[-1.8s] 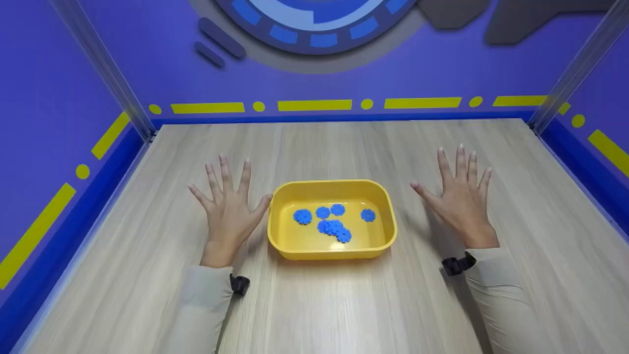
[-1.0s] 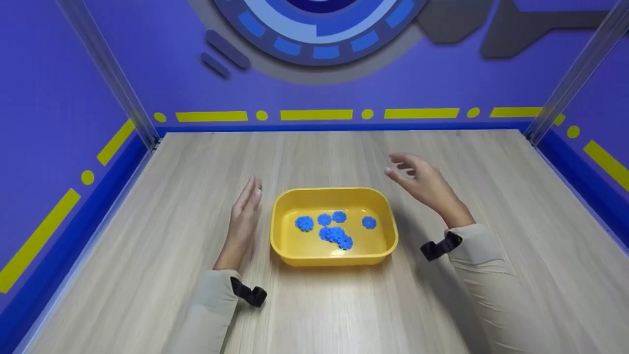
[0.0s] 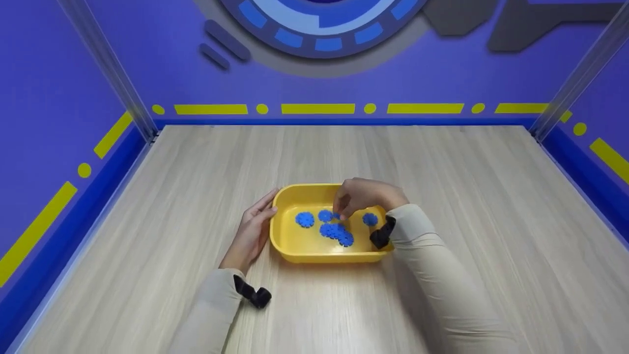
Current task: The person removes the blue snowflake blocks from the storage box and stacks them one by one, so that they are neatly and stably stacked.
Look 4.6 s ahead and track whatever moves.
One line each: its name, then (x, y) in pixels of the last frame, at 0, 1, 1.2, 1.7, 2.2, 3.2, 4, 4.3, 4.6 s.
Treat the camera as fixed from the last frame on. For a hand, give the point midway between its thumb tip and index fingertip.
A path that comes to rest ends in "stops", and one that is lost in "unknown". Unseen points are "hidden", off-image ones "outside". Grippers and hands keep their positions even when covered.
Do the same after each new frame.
blue snowflake block: (337, 231) (336, 229) (336, 229) (339, 222) (342, 212) (381, 193) (410, 199) (417, 205) (422, 209)
right hand: (342, 220) (339, 230) (340, 228) (343, 221) (348, 213) (386, 194) (416, 201) (425, 206) (430, 209)

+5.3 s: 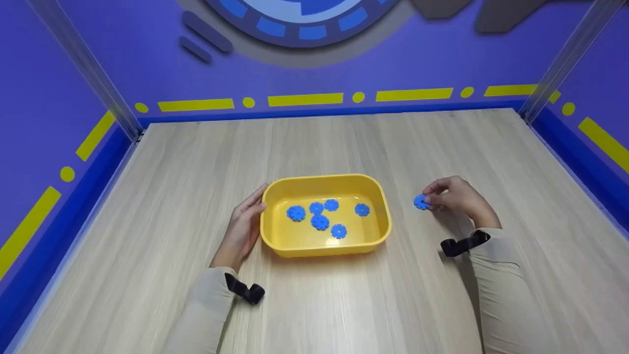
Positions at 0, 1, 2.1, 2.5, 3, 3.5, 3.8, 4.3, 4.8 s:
right hand: (428, 202) (427, 200) (405, 179) (384, 181) (354, 192) (329, 211) (323, 221) stops

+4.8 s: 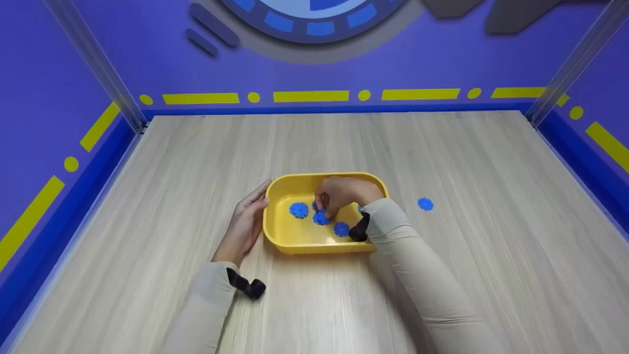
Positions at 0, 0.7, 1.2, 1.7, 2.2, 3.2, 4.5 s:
blue snowflake block: (322, 216) (326, 212) (336, 202) (352, 192) (371, 186) (403, 191) (425, 202)
right hand: (328, 218) (333, 211) (343, 201) (357, 192) (376, 186) (410, 191) (433, 201)

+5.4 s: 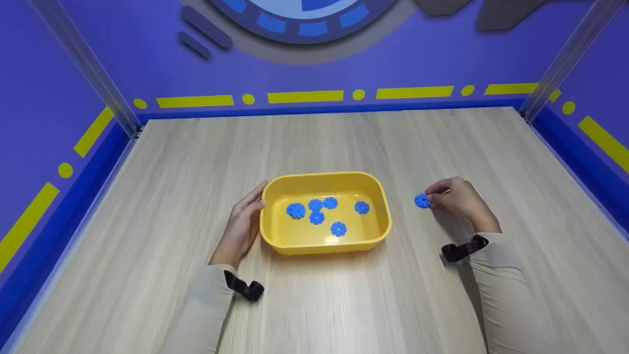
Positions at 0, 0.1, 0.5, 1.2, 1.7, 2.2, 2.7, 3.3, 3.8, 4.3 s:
right hand: (431, 201) (431, 201) (430, 201) (430, 199) (426, 191) (408, 179) (374, 177) (337, 196) (323, 211) (319, 219)

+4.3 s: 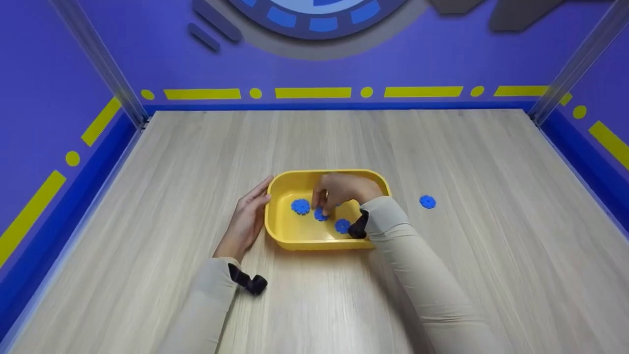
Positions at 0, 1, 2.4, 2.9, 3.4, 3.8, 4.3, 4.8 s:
blue snowflake block: (321, 214) (323, 212) (353, 187) (380, 182) (400, 182) (412, 188) (425, 194) (428, 199)
right hand: (323, 215) (328, 213) (358, 187) (386, 182) (407, 183) (419, 188) (433, 193) (436, 199)

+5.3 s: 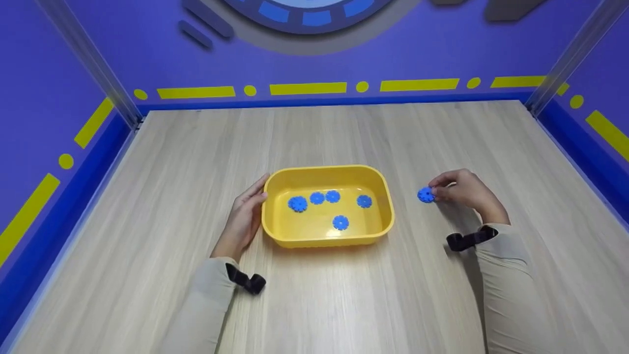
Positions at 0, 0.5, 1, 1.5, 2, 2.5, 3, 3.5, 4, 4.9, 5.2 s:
blue snowflake block: (299, 204) (299, 204) (299, 204) (299, 204) (299, 204) (299, 204) (299, 204) (297, 204) (301, 207) (306, 204) (313, 197)
right hand: (435, 194) (433, 194) (431, 190) (409, 178) (370, 171) (326, 186) (301, 203) (301, 209) (305, 210) (310, 204) (316, 197)

